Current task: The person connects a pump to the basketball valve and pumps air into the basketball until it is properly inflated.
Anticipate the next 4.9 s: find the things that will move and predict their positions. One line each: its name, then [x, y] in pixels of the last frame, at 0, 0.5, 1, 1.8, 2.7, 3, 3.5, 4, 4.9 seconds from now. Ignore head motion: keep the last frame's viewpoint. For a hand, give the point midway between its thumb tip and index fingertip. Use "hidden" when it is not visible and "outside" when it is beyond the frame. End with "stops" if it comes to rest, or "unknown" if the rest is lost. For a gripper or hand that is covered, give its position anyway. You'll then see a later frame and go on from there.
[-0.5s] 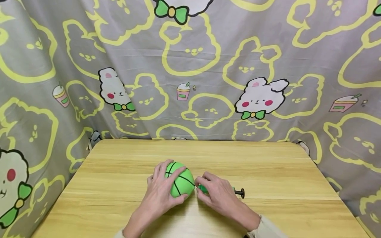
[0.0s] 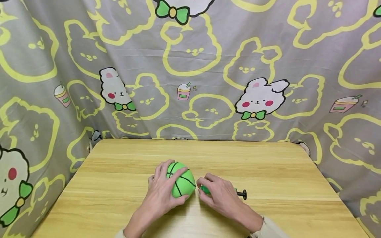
small green basketball: [180, 180] [181, 181] [178, 179] [178, 182] [178, 184] [180, 184] [183, 185] [187, 183] [187, 185]
green hand pump with black handle: [221, 192] [222, 193] [235, 195] [242, 191] stops
left hand: [188, 185] [189, 185] [186, 183] [185, 182] [181, 180] [183, 181] [184, 182] [189, 183] [187, 180]
right hand: [200, 191] [201, 192] [213, 193] [231, 182] [237, 185] [235, 185] [239, 187] stops

